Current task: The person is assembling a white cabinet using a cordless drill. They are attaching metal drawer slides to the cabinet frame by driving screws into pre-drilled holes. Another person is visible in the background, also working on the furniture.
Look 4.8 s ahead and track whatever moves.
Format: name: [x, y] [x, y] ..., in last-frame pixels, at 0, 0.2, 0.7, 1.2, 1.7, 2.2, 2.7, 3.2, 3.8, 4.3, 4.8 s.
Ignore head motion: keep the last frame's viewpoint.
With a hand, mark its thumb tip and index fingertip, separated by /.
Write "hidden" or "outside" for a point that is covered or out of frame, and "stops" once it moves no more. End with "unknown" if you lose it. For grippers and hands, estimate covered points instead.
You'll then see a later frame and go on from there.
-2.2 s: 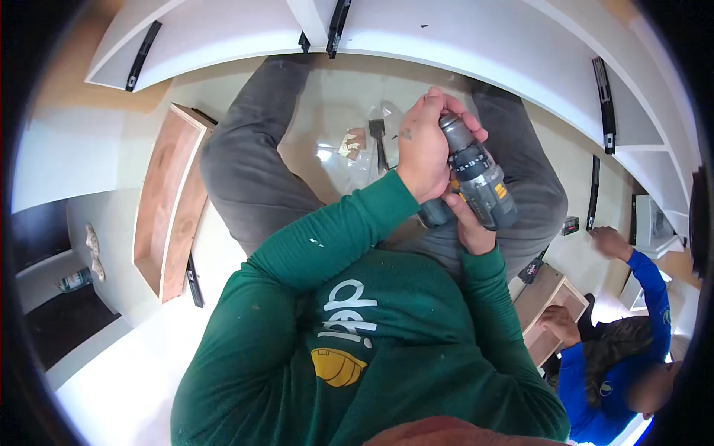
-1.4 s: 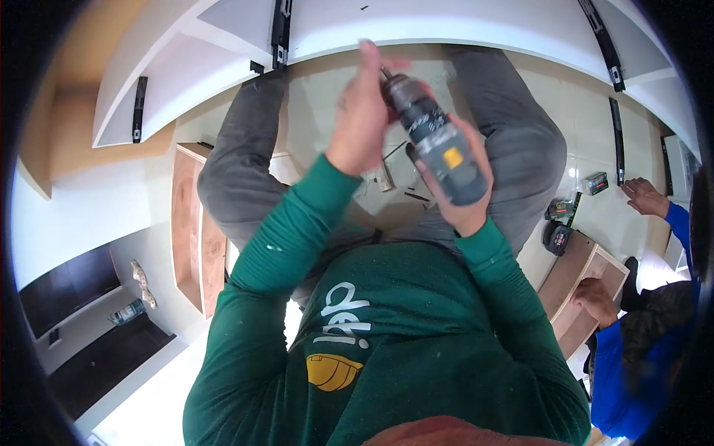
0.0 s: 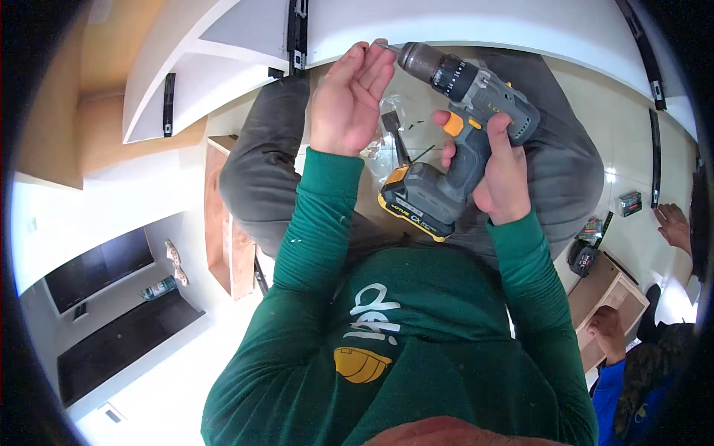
grey and yellow cordless drill: [471, 142] [466, 140] [458, 147] [432, 128] [411, 93] [388, 74] [387, 74] [384, 76] [376, 76] stops
small dark screw: [375, 43] [364, 48] [361, 65] [332, 56] [316, 43] [318, 34] hidden hidden hidden hidden hidden
left hand: [352, 52]/[364, 47] [347, 53]/[359, 47] [346, 64]/[359, 60] [320, 60]/[331, 56] [312, 49]/[322, 43] [328, 56]/[348, 52] [314, 50]/[343, 49] [309, 51]/[340, 51] [305, 54]/[336, 52] [307, 54]/[335, 51] [314, 54]/[340, 48]
right hand: [504, 110]/[462, 96] [494, 107]/[454, 98] [470, 115]/[444, 109] [438, 94]/[413, 110] [417, 51]/[395, 84] [392, 34]/[377, 67] [386, 30]/[372, 61] [380, 32]/[369, 64] [369, 33]/[363, 64] [360, 35]/[362, 63] [353, 50]/[352, 62]

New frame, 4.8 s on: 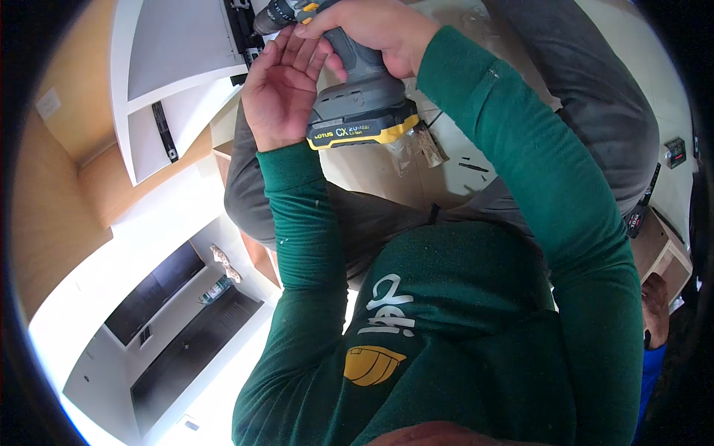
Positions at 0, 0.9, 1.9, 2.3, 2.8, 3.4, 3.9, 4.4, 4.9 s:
grey and yellow cordless drill: [347, 42] [346, 41] [344, 41] [344, 41] [344, 42] [342, 46] [341, 46] [352, 34] [361, 32]
left hand: [266, 46]/[295, 27] [263, 49]/[292, 29] [263, 50]/[291, 28] [263, 50]/[292, 28] [263, 51]/[290, 28] [258, 55]/[287, 32] [262, 55]/[288, 33] [275, 91]/[284, 64] [263, 109]/[268, 86]
right hand: [305, 27]/[308, 41] [304, 26]/[306, 40] [304, 28]/[308, 42] [306, 28]/[308, 42] [303, 30]/[308, 45] [303, 33]/[305, 46] [296, 39]/[310, 47] [319, 30]/[324, 33] [323, 30]/[323, 31]

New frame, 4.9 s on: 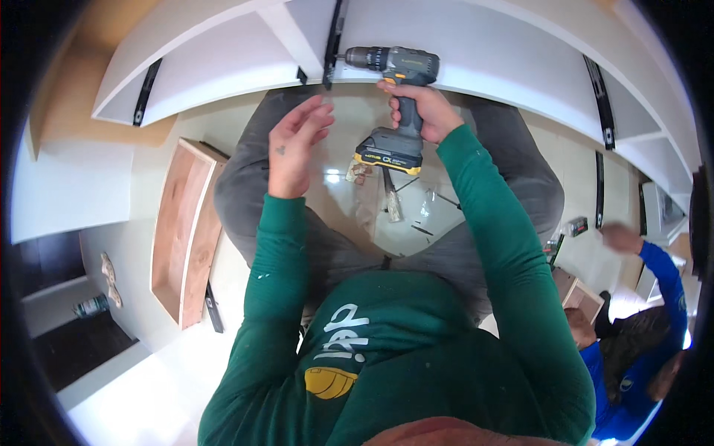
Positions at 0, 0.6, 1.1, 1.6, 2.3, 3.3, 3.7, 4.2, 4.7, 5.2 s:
grey and yellow cordless drill: [406, 104] [519, 158] [510, 161] [509, 162] [507, 162] [493, 158] [473, 140] [404, 114] [378, 110] [383, 107]
left hand: [319, 111]/[319, 100] [343, 136]/[335, 127] [303, 81]/[293, 86] [313, 74]/[298, 86] [312, 71]/[295, 83] [318, 72]/[300, 86] [342, 86]/[321, 105] [359, 74]/[369, 86] [345, 69]/[354, 82] [351, 70]/[357, 80]
right hand: [388, 88]/[379, 89] [507, 153]/[507, 146] [497, 163]/[498, 154] [495, 172]/[498, 157] [493, 169]/[495, 155] [488, 163]/[481, 151] [466, 126]/[452, 122] [395, 88]/[388, 97] [377, 83]/[372, 94] [381, 80]/[380, 89]

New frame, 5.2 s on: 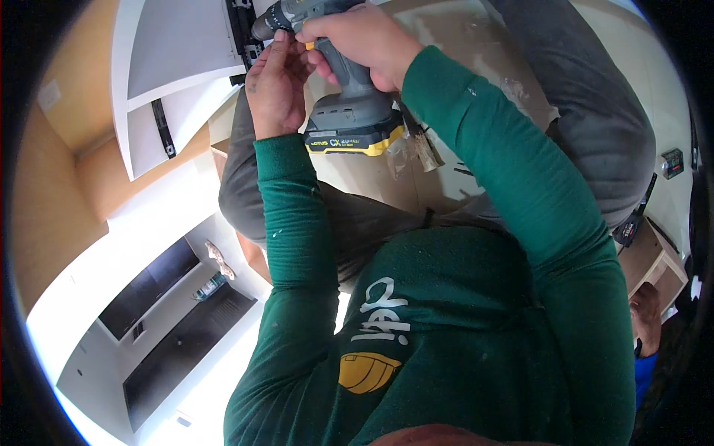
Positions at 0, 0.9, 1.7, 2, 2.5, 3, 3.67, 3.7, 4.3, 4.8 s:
right hand: [304, 35]/[309, 47] [303, 30]/[311, 47] [311, 4]/[315, 40] [309, 5]/[319, 43] [305, 9]/[317, 45] [298, 10]/[315, 42] [301, 15]/[316, 49] stops

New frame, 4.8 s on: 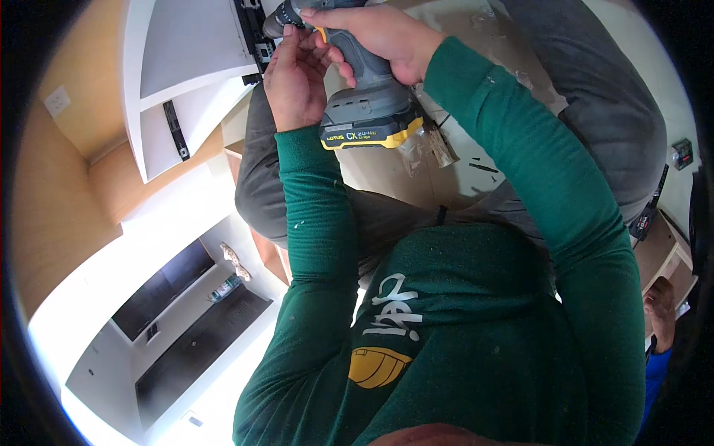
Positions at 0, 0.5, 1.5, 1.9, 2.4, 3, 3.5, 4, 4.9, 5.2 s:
grey and yellow cordless drill: [354, 50] [356, 51] [378, 40] [367, 31] [357, 45] [356, 46] [357, 46] [367, 39] [361, 51] [358, 52]
left hand: [279, 31]/[310, 37] [289, 34]/[312, 37] [259, 35]/[260, 10] [257, 47]/[258, 38] [283, 38]/[306, 28] [283, 37]/[305, 29] [281, 38]/[306, 28] [268, 22]/[304, 18] [264, 26]/[311, 23] [263, 28]/[303, 26]
right hand: [310, 14]/[327, 41] [304, 26]/[324, 50] [328, 4]/[333, 40] outside/[320, 27] [304, 8]/[315, 43] [308, 8]/[316, 36] [312, 7]/[327, 35] outside/[333, 35] [319, 37]/[326, 46] [319, 33]/[324, 47]

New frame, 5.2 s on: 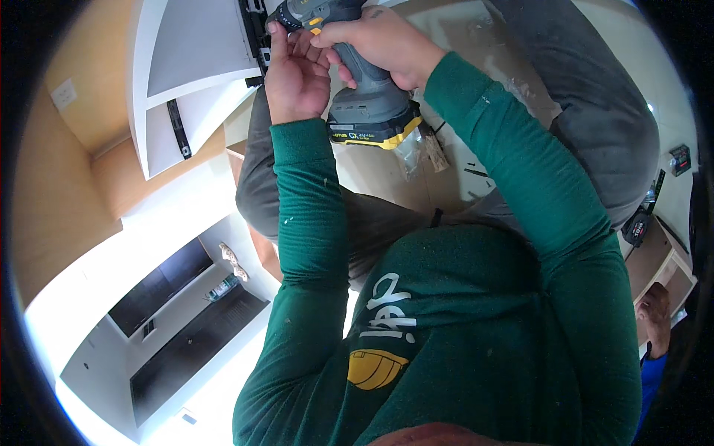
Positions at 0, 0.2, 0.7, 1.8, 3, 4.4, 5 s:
left hand: [264, 32]/[303, 31] [270, 30]/[299, 34] [272, 28]/[302, 35] [274, 28]/[301, 27] [275, 28]/[310, 24] stops

